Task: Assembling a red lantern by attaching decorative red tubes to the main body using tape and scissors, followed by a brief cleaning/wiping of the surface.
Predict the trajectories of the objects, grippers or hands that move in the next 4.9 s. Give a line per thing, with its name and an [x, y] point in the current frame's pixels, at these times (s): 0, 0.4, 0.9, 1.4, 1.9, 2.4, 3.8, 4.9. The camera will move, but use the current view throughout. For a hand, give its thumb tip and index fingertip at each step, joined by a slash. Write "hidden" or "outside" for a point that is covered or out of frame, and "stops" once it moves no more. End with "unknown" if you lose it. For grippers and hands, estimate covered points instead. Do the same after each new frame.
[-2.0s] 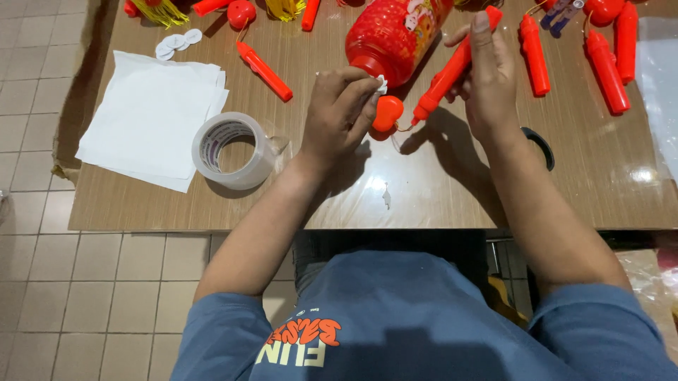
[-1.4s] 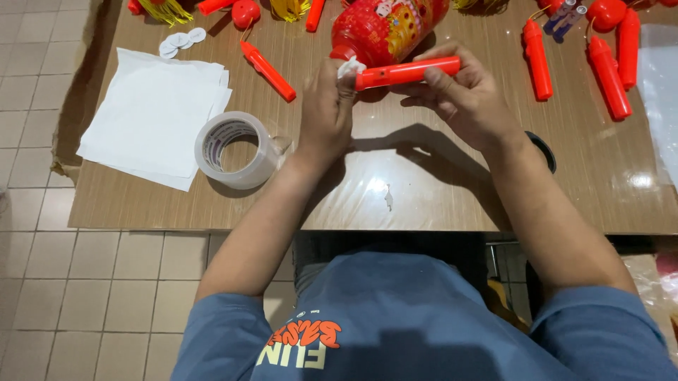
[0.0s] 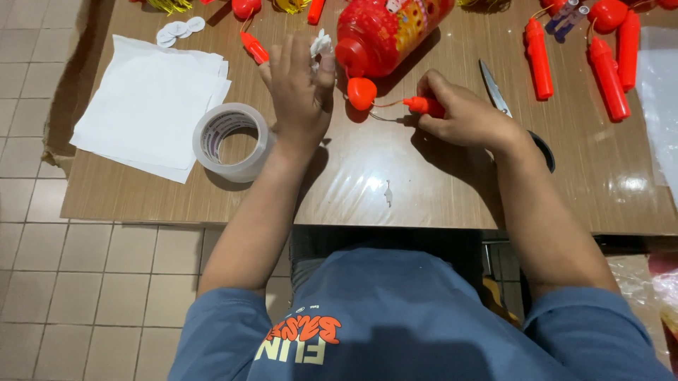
red printed lantern body: [390, 28] [399, 29] [399, 29] [391, 23] [373, 28] [371, 31] [392, 27] [379, 26]
red plastic tube handle: [430, 107] [423, 74] stops
red plastic heart ornament: [361, 92] [358, 106] [366, 107] [397, 94] [394, 74] [393, 79] [424, 78] [410, 102]
crumpled white tissue: [321, 45] [342, 49] [357, 59] [398, 71] [412, 85] [417, 90] [409, 103] [408, 92]
left hand: [324, 57]/[322, 58] [332, 59]/[345, 70] [353, 66]/[356, 53] [388, 95]/[398, 80] [407, 111]/[414, 88] [402, 100]/[417, 94] [402, 123]/[409, 107] [410, 119]/[409, 101]
right hand: [418, 120]/[424, 102] [373, 120]/[375, 97] [357, 121]/[355, 98] [409, 65]/[376, 70] [425, 51]/[375, 76] [430, 52]/[379, 75] [463, 35]/[410, 62] [436, 59]/[391, 75]

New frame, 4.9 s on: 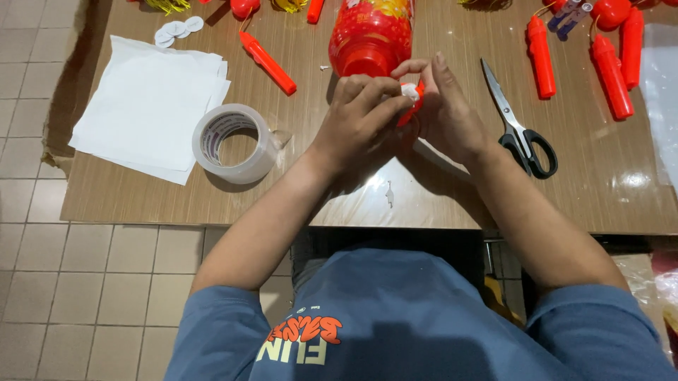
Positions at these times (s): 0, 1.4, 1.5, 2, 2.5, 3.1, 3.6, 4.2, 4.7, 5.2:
red plastic heart ornament: [412, 103] [406, 100] [412, 94] [408, 106] [405, 101] [410, 112] [407, 98] [410, 98] [399, 105] [391, 107]
crumpled white tissue: [410, 92] [387, 78] [398, 89] [401, 88] [386, 76] [412, 96] [404, 93] [408, 96] [398, 95] [386, 90]
left hand: [412, 119]/[411, 101] [387, 95]/[388, 85] [398, 107]/[397, 97] [401, 106]/[401, 95] [386, 93]/[385, 82] [406, 111]/[408, 97] [402, 107]/[405, 96] [403, 108]/[408, 96] [392, 95]/[395, 86] [382, 89]/[384, 85]
right hand: [438, 58]/[392, 75] [438, 60]/[392, 73] [444, 58]/[397, 70] [426, 68]/[385, 80] [434, 64]/[391, 72] [396, 125]/[392, 96] [395, 107]/[405, 80] [397, 111]/[404, 75] [390, 123]/[398, 76] [383, 133]/[396, 69]

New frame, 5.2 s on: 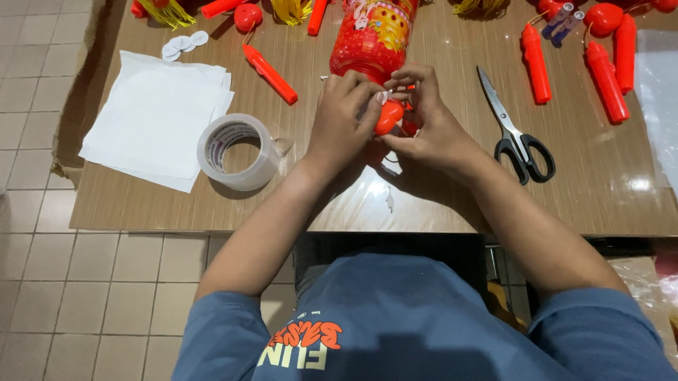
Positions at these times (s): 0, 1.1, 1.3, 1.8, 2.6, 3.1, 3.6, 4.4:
red printed lantern body: [373, 36] [373, 36] [373, 36] [373, 36] [373, 36] [373, 36] [373, 36] [385, 55]
red plastic heart ornament: [389, 114] [402, 112] [394, 113] [395, 113] [395, 106] [391, 135] [375, 150] [375, 150]
crumpled white tissue: [383, 97] [402, 109] [392, 103] [392, 104] [388, 104] [366, 73] [362, 71] [372, 82]
left hand: [380, 97]/[382, 93] [399, 113]/[399, 109] [388, 100]/[392, 99] [386, 103]/[388, 102] [380, 103]/[381, 104] [358, 81]/[364, 69] [356, 77]/[358, 66] [376, 96]/[369, 83]
right hand: [381, 139]/[393, 78] [390, 130]/[401, 70] [384, 133]/[397, 75] [385, 134]/[398, 71] [384, 122]/[402, 68] [372, 156]/[367, 118] [396, 102]/[396, 103] [378, 136]/[407, 45]

